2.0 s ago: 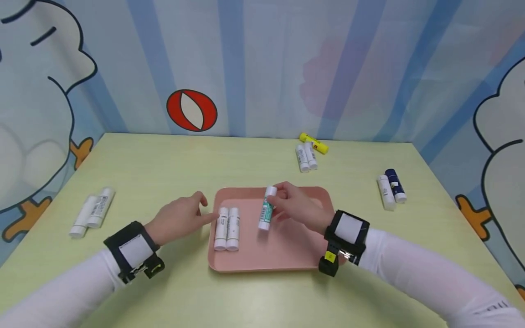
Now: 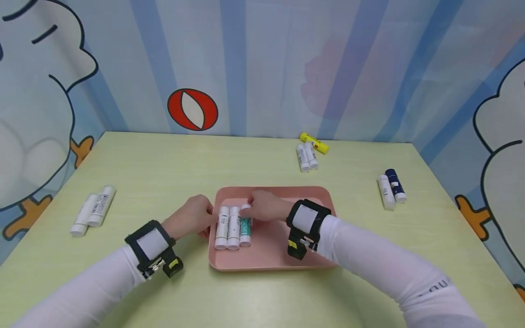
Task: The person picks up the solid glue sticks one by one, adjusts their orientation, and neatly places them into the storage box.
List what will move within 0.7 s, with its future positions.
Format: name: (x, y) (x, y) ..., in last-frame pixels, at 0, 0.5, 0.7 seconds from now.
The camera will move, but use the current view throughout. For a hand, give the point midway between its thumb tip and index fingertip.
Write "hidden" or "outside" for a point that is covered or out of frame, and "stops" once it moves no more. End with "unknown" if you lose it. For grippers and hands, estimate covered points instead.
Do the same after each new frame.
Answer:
right hand: (246, 206) (290, 168) (316, 156)

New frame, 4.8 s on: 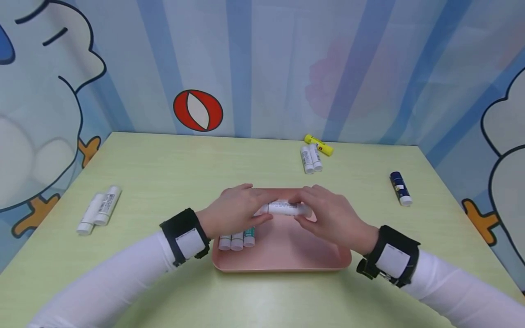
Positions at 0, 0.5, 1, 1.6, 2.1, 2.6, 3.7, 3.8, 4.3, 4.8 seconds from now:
white glue stick: (286, 209) (283, 207) (274, 186) (278, 191) (283, 197) (267, 216) (260, 228) stops
left hand: (277, 205) (277, 203) (268, 198) (273, 199) (229, 198) (225, 209) stops
right hand: (291, 209) (288, 204) (289, 180) (285, 181) (285, 181) (267, 196) (258, 211) (258, 210) (282, 181) (363, 156)

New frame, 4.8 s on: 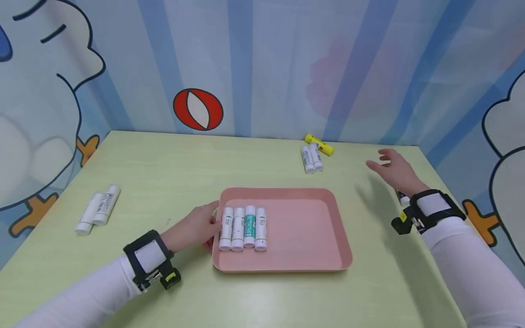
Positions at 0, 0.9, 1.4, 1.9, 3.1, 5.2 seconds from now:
navy blue glue stick: (403, 196) (399, 182) (397, 182) (355, 167) (287, 220) (273, 228)
right hand: (364, 157) (388, 188) (386, 188) (347, 171) (282, 215) (315, 149)

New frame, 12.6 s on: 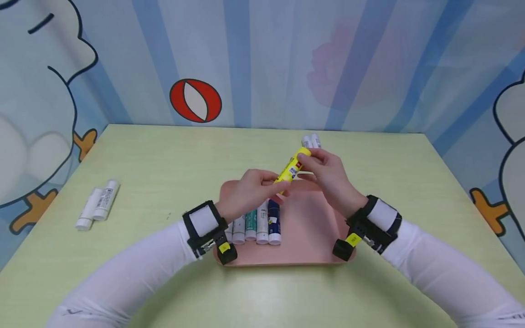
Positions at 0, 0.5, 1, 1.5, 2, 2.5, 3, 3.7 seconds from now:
yellow glue stick: (293, 168) (313, 174) (324, 192) (329, 210) (331, 216) stops
left hand: (286, 184) (244, 184) (225, 196) (227, 201) stops
right hand: (296, 155) (312, 155) (318, 174) (317, 192) (315, 197) (316, 197) (317, 189) (323, 144)

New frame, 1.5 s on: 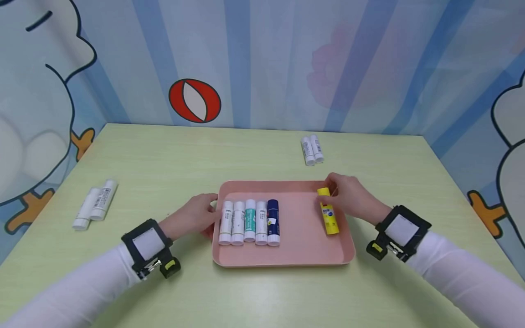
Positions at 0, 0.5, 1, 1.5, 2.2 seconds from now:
yellow glue stick: (328, 211) (330, 217) stops
right hand: (316, 193) (314, 198) (315, 198) (316, 190) (322, 145)

